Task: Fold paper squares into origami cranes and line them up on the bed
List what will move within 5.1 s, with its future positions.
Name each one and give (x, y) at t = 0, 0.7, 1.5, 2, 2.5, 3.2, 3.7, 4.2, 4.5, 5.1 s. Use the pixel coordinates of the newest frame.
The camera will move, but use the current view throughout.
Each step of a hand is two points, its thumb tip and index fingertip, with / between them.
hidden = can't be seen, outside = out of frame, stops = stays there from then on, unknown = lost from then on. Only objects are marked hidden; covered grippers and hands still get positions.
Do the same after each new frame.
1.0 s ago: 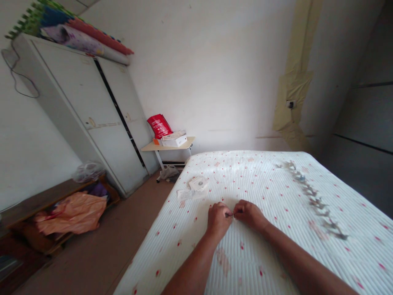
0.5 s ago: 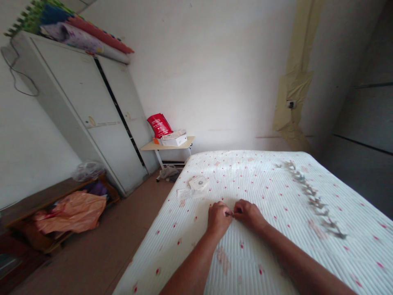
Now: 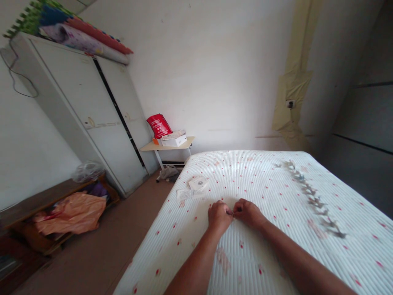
left hand: (230, 215)/(231, 215) (230, 214)/(231, 215) (229, 214)/(230, 215) (230, 214)/(230, 215) (230, 217)/(229, 210) (228, 213)/(230, 212) (229, 212)/(231, 214) (228, 220)/(233, 222) (229, 223)/(232, 225) (229, 224)/(232, 224)

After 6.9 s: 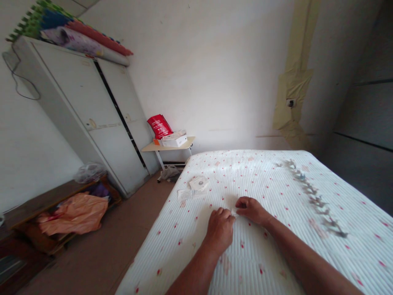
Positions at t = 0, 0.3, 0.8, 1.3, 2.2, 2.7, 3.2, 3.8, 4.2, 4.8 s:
left hand: (232, 223)/(235, 225) (232, 222)/(235, 224) (229, 223)/(235, 222) (231, 215)/(230, 214) (229, 215)/(231, 214) (229, 216)/(230, 215) (227, 216)/(229, 213) (230, 216)/(231, 214) (238, 218)/(235, 215) (234, 220)/(236, 215)
right hand: (240, 211)/(238, 210) (243, 212)/(238, 210) (243, 213)/(238, 211) (242, 213)/(237, 211) (243, 213)/(238, 212) (243, 213)/(238, 212) (243, 212)/(236, 211) (238, 207)/(234, 210) (243, 209)/(241, 213) (250, 214)/(238, 211)

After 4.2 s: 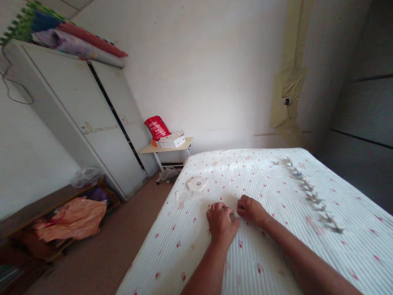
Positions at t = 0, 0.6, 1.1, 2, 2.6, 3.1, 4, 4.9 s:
left hand: (236, 218)/(233, 215) (232, 219)/(234, 215) (229, 219)/(233, 218) (226, 226)/(234, 220) (228, 224)/(234, 217) (230, 224)/(235, 220) (229, 225)/(234, 220) (226, 226)/(229, 229)

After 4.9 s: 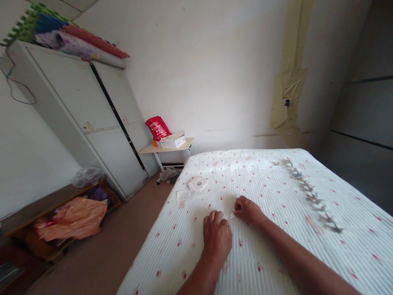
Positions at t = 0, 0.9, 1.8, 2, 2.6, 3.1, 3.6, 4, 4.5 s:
left hand: (227, 226)/(229, 229) (229, 215)/(227, 215) (231, 218)/(229, 214) (230, 217)/(229, 214) (232, 218)/(234, 218) (237, 221)/(234, 218) (234, 219)/(235, 220) stops
right hand: (238, 212)/(237, 212) (238, 212)/(238, 212) (238, 211)/(231, 206) (236, 210)/(234, 211) (240, 211)/(233, 209) (242, 211)/(236, 213) (244, 215)/(235, 218) stops

